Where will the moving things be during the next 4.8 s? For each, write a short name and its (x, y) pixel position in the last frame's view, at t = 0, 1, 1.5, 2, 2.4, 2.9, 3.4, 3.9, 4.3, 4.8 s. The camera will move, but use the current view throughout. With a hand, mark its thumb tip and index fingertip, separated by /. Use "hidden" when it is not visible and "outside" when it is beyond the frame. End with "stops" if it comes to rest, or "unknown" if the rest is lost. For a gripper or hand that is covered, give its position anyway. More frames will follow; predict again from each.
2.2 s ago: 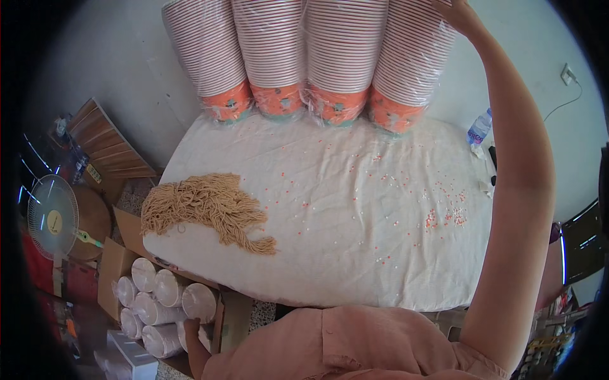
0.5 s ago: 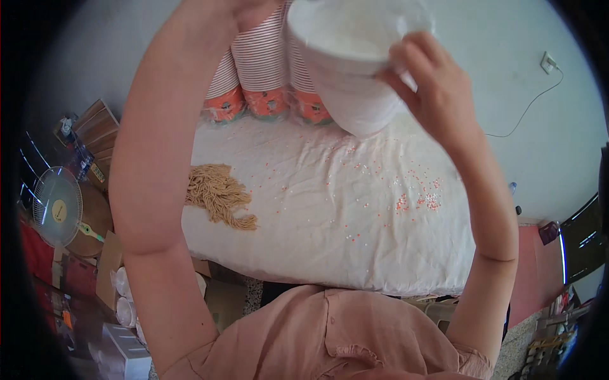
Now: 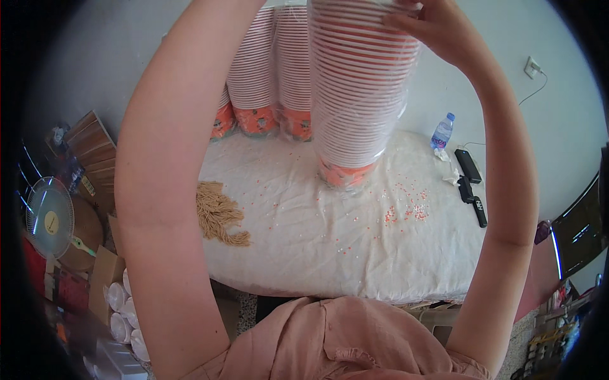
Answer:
left hand: outside outside outside outside outside outside outside (396, 4)/(390, 1) outside outside
right hand: (395, 19)/(400, 8) outside outside outside/(378, 2) outside outside/(405, 1) (412, 7)/(417, 18) (434, 14)/(432, 28) (414, 7)/(419, 1) outside

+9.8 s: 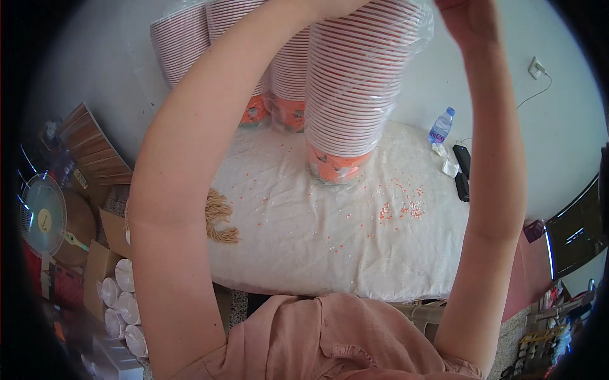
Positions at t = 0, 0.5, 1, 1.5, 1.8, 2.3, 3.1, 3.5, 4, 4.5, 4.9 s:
tall stack of orange paper buckets: (354, 87) (351, 84) (348, 84) (353, 80) (348, 82) (348, 88) (394, 106) (416, 154) (259, 163) (222, 153) (205, 148)
clear plastic sleeve: (354, 95) (352, 92) (345, 103) (346, 116) (333, 172) (336, 186) (334, 193) (315, 182) (178, 146) (167, 120) (151, 121)
left hand: outside (360, 3)/outside (334, 179)/(306, 139) unknown
right hand: outside (425, 33)/(411, 33) (338, 188)/(356, 155) (378, 75)/(409, 57) (341, 149)/(375, 118) (368, 147)/(371, 143) (480, 101)/(480, 80) (497, 222)/(512, 197) (304, 230)/(300, 214) (254, 210)/(249, 202) (235, 197)/(228, 183)

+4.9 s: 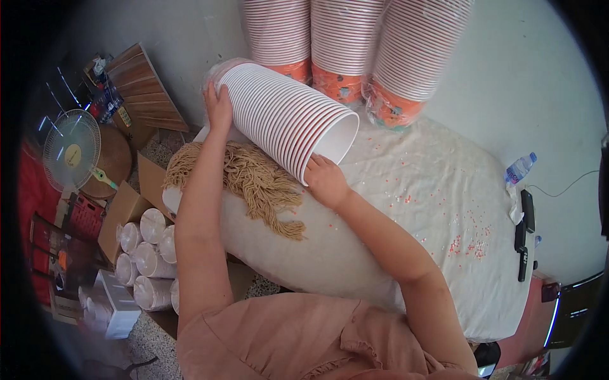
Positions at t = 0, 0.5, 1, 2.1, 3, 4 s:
clear plastic sleeve: (219, 74) (210, 94) stops
orange paper bucket with white inside: hidden (328, 142) (335, 146) (432, 194) (429, 196) (426, 212)
left hand: (224, 84)/(211, 83) (309, 136)/(303, 106) (315, 141)/(303, 107) (414, 201)/(426, 179) (402, 210)/(412, 189) (294, 196)/(293, 192)
right hand: (304, 183)/(300, 165) (302, 189)/(302, 177) (316, 190)/(320, 186) (440, 215)/(441, 206) (431, 220)/(440, 212) (412, 237)/(416, 219)

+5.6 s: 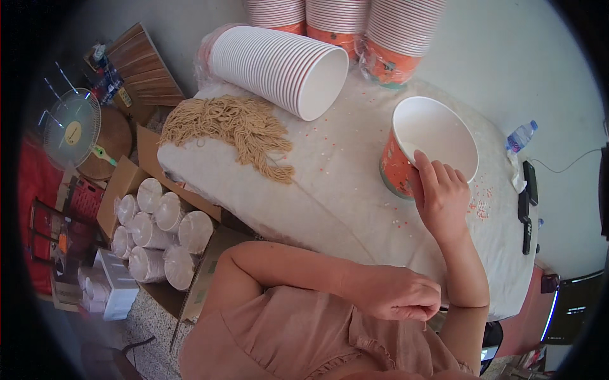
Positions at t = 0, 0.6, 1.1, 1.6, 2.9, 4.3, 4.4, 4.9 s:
strand of tan twine: (347, 228) (368, 209) (371, 208) (383, 201) (380, 201) (362, 207) stops
left hand: (424, 315)/(423, 311) (405, 148)/(406, 150) (410, 164)/(412, 166) (413, 173)/(414, 169) (408, 175)/(413, 170) (397, 163)/(391, 161) stops
right hand: (414, 174)/(417, 154) (424, 174)/(434, 151) (419, 177)/(425, 166) (419, 170)/(429, 169) (425, 169)/(429, 172) (425, 176)/(434, 172) (424, 177)/(432, 172) (422, 159)/(415, 154)

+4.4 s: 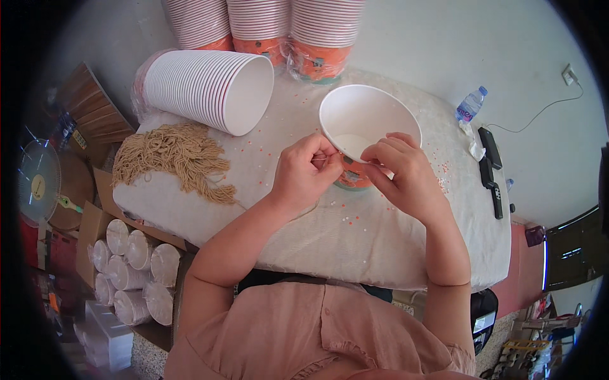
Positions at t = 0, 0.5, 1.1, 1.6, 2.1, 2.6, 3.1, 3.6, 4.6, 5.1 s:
strand of tan twine: (306, 211) (307, 211) (365, 135) (390, 149) (340, 146) (338, 142) (345, 142) (361, 138) (357, 139) (350, 152)
left hand: (336, 159)/(328, 159) (335, 158)/(328, 157) (330, 149)/(325, 145) (324, 136)/(325, 134) (304, 135)/(319, 126) (308, 123)/(310, 120) (331, 105)/(331, 105) (349, 141)/(351, 140) (338, 136)/(343, 135) (340, 142)/(345, 145)
right hand: (363, 169)/(372, 162) (359, 151)/(351, 147) (421, 117)/(418, 113) (478, 135)/(475, 128) (377, 156)/(378, 154) (375, 146)/(376, 147) (374, 148)/(372, 147) (374, 131)/(373, 130) (385, 130)/(389, 129) (360, 149)/(365, 145)

